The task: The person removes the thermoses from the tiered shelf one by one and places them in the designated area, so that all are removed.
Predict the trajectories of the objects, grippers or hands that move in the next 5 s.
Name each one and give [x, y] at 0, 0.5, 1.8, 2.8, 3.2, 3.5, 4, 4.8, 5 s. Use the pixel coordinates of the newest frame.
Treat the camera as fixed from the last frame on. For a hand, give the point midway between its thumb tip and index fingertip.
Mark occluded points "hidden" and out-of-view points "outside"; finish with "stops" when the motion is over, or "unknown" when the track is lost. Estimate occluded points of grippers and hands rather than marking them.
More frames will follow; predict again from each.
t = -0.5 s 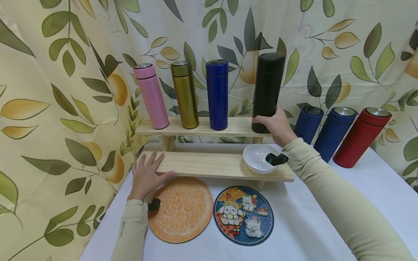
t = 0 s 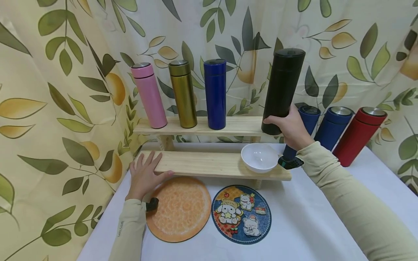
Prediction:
black thermos: [280, 91] [295, 96] [311, 122] [314, 140] [310, 145] [308, 148] [309, 147] [302, 144] [302, 144]
right hand: [276, 108] [288, 112] [304, 132] [305, 148] [304, 153] [303, 155] [303, 154] [320, 142] [331, 133]

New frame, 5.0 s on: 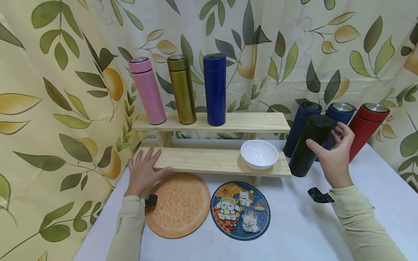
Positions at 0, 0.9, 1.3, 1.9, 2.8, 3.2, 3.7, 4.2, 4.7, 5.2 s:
glossy royal blue thermos: [216, 90] [216, 90] [216, 90] [216, 90] [216, 91] [216, 92] [217, 93] [221, 97] [225, 106] [235, 120]
right hand: [332, 130] [314, 96] [282, 90] [244, 94] [221, 100] [220, 103] [220, 105] [224, 109] [226, 118] [235, 133]

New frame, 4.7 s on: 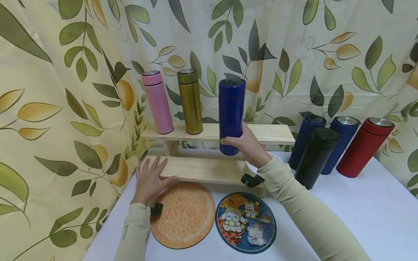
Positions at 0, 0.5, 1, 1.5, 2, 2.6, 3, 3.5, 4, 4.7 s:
glossy royal blue thermos: [231, 117] [241, 130] [264, 145] [287, 150] [304, 151] [337, 150] [351, 146] [372, 141] [366, 148] [359, 155]
right hand: [232, 128] [240, 142] [262, 156] [283, 159] [296, 161] [324, 157] [337, 154] [355, 151] unknown

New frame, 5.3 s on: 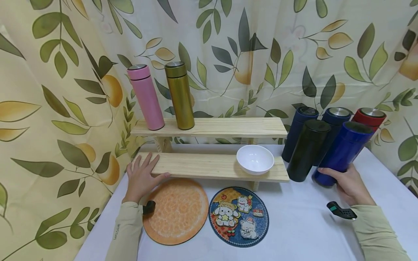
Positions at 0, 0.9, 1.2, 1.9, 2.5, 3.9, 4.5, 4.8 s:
right hand: [338, 158] [336, 160] [345, 155] [386, 136] [375, 133] [252, 130] [228, 112] [221, 106]

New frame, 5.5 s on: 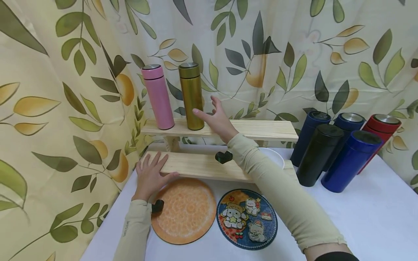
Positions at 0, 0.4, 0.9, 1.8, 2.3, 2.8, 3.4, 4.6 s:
gold thermos: [192, 96] [192, 96] [192, 96] [193, 98] [205, 94] [219, 97] [229, 114] [276, 144]
right hand: [210, 103] [204, 98] [198, 91] [195, 97] [206, 92] [219, 95] [228, 113] [275, 143]

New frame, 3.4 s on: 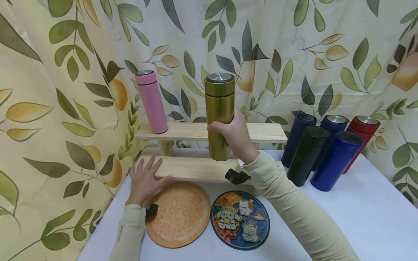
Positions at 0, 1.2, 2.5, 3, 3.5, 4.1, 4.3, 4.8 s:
gold thermos: [220, 117] [265, 145] [344, 141] [403, 142] [407, 149] [386, 158] [377, 159] [366, 162]
right hand: [219, 116] [264, 144] [338, 136] [401, 137] [409, 143] [385, 150] [378, 154] [367, 158]

